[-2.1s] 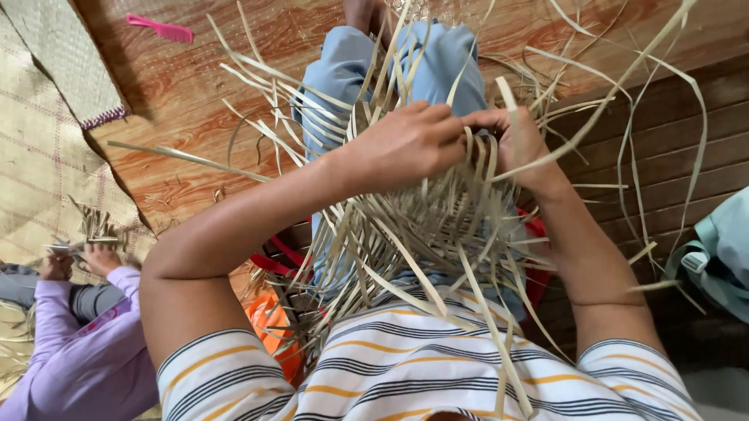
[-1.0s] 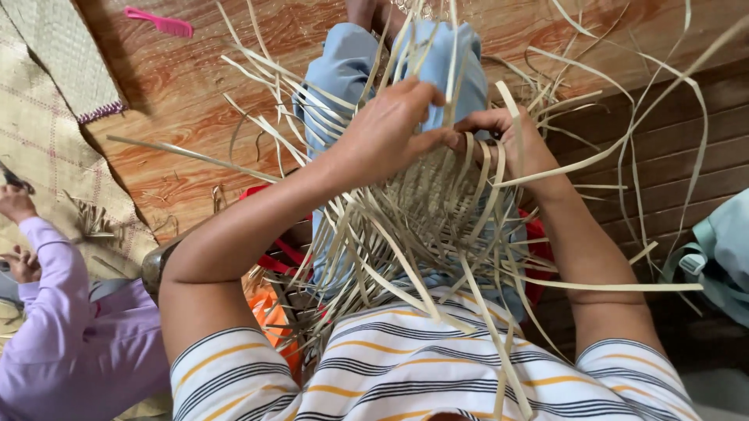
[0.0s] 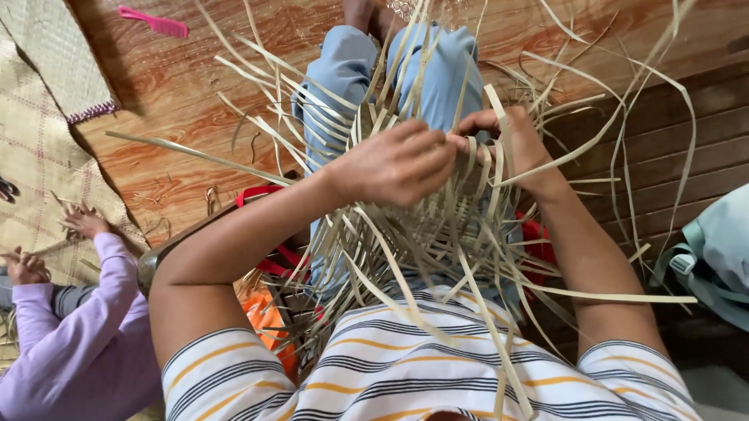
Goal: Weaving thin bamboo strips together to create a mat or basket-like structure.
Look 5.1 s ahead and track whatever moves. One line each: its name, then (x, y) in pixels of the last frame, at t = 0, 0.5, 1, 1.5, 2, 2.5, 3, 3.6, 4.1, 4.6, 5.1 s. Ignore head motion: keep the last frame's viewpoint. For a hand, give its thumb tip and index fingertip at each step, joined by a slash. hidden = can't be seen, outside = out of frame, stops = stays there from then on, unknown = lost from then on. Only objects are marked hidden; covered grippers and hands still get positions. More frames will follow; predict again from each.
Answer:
left hand: (445, 157)/(448, 154) (444, 132)/(435, 129) (441, 121)/(435, 122) (451, 183)/(449, 188) (447, 130)/(437, 123) (466, 149)/(533, 86) (490, 152)/(504, 140) (464, 30)/(477, 13) (439, 141)/(433, 145) (450, 156)/(444, 149) (448, 147)/(463, 119)
right hand: (449, 140)/(459, 142) (453, 154)/(457, 144) (450, 155)/(456, 147) (446, 158)/(465, 156) (452, 169)/(454, 152) (468, 162)/(451, 118) (481, 126)/(456, 109) (441, 165)/(449, 139) (448, 156)/(461, 159) (457, 165)/(463, 162) (455, 162)/(466, 159)

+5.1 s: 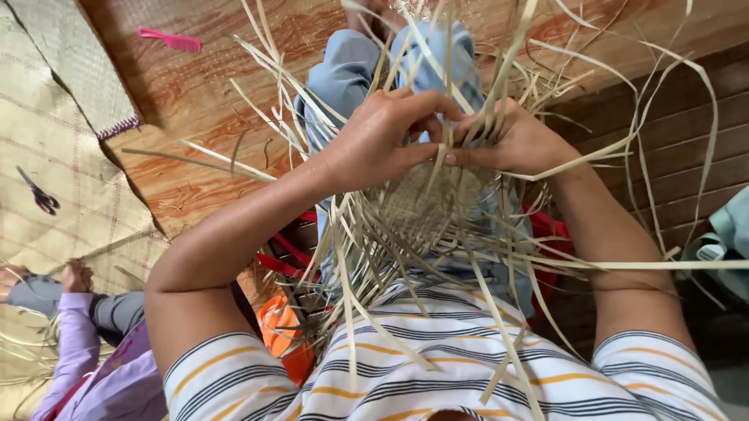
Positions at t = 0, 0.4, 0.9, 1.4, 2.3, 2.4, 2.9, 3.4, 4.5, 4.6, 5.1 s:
left hand: (441, 150)/(453, 121) (423, 142)/(451, 110) (456, 130)/(457, 126) (561, 127)/(561, 117) (474, 106)/(473, 112) (471, 98)/(470, 105) (461, 85)/(470, 81) (455, 75)/(451, 65) (478, 140)/(448, 126) (470, 145)/(453, 143) (469, 139)/(463, 136)
right hand: (450, 163)/(462, 160) (451, 167)/(449, 154) (448, 166)/(446, 151) (458, 160)/(466, 150) (462, 133)/(454, 155) (476, 130)/(471, 151) (493, 110)/(483, 96) (490, 126)/(488, 114) (484, 149)/(495, 150) (488, 153)/(495, 153) (490, 157)/(494, 155)

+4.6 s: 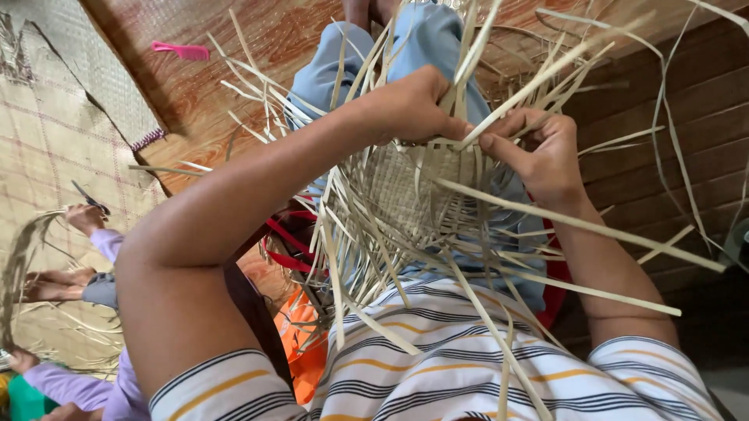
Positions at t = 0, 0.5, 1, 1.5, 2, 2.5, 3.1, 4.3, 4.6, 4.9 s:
left hand: (464, 136)/(447, 134) (464, 129)/(457, 126) (477, 144)/(468, 135) (474, 140)/(464, 124) (465, 133)/(466, 121) (471, 136)/(470, 103) (462, 134)/(469, 102) (459, 116)/(461, 87) (464, 116)/(465, 85) (468, 121)/(471, 77)
right hand: (484, 144)/(491, 143) (486, 147)/(491, 145) (505, 134)/(508, 117) (706, 136)/(699, 145) (497, 160)/(493, 141) (479, 127)/(479, 105) (486, 154)/(485, 146) (652, 389)/(610, 413) (519, 159)/(532, 155) (481, 155)/(496, 131)

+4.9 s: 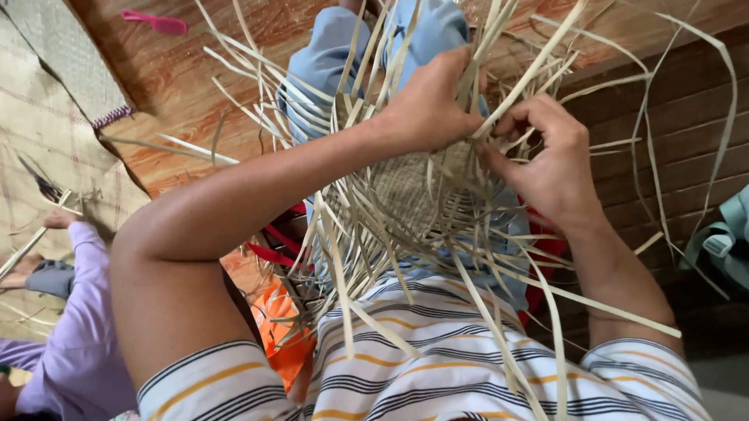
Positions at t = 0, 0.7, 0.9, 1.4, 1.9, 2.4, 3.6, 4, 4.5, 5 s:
partly woven bamboo mat with loose strips: (414, 189) (417, 186) (417, 186) (417, 185) (415, 185) (412, 183) stops
left hand: (473, 120)/(478, 76) (465, 137)/(470, 117) (456, 132)/(454, 112) (469, 134)/(455, 142) (458, 138)/(461, 110) (459, 136)/(457, 119) (438, 128)/(445, 116) (451, 127)/(446, 112) (447, 125)/(454, 118) (484, 117)/(468, 94)
right hand: (484, 155)/(501, 131) (484, 142)/(481, 130) (486, 139)/(484, 121) (477, 130)/(473, 120) (475, 137)/(477, 122) (470, 155)/(485, 111) (464, 157)/(473, 133) (470, 131)/(462, 116) (467, 120)/(463, 115) (462, 131)/(486, 74)

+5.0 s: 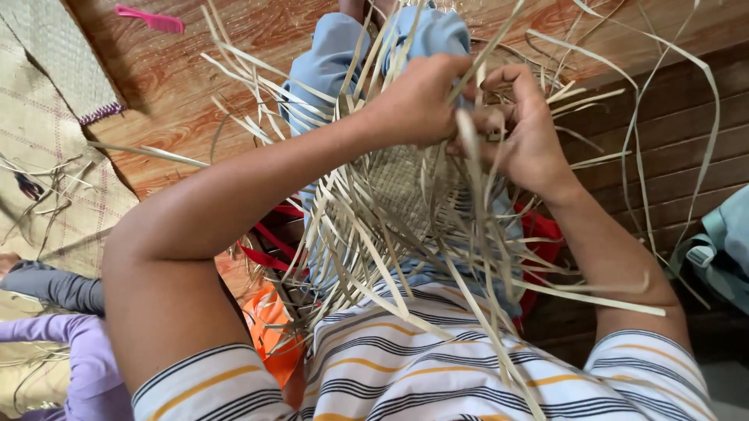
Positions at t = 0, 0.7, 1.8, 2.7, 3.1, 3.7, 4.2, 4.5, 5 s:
left hand: (485, 126)/(470, 104) (442, 119)/(429, 114) (437, 133)/(439, 122) (428, 135)/(429, 113) (415, 117)/(420, 106) (422, 133)/(412, 119) (426, 140)/(423, 139) (425, 139)/(432, 133) (448, 50)/(419, 109)
right hand: (463, 139)/(489, 84) (448, 158)/(451, 130) (455, 130)/(455, 124) (444, 153)/(460, 110) (445, 153)/(462, 125) (436, 155)/(441, 130) (448, 134)/(447, 123) (444, 133)/(444, 123) (430, 160)/(441, 130)

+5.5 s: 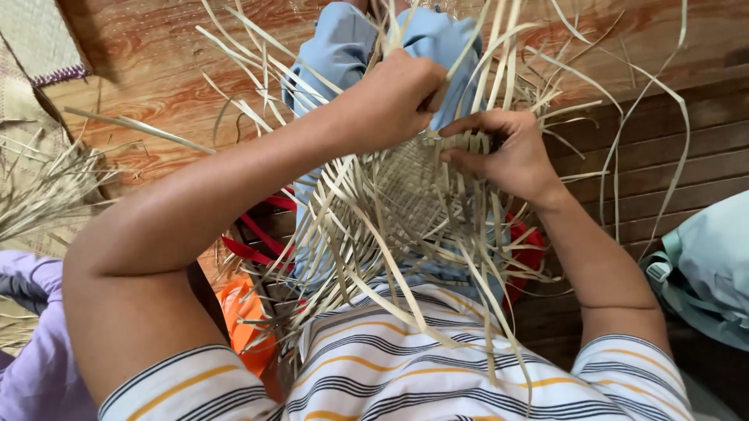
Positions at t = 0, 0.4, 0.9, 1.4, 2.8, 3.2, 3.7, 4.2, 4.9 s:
left hand: (422, 114)/(420, 116) (451, 170)/(443, 168) (452, 106)/(433, 81) (424, 139)/(415, 146) (448, 135)/(429, 118) (486, 117)/(462, 76) (480, 134)/(466, 111) (489, 127)/(470, 118) (477, 140)/(453, 113)
right hand: (445, 163)/(445, 134) (447, 147)/(449, 127) (445, 155)/(446, 142) (446, 157)/(453, 155) (444, 166)/(469, 80) (433, 167)/(499, 41) (433, 160)/(511, 41) (502, 135)/(508, 64) (504, 142)/(505, 78)

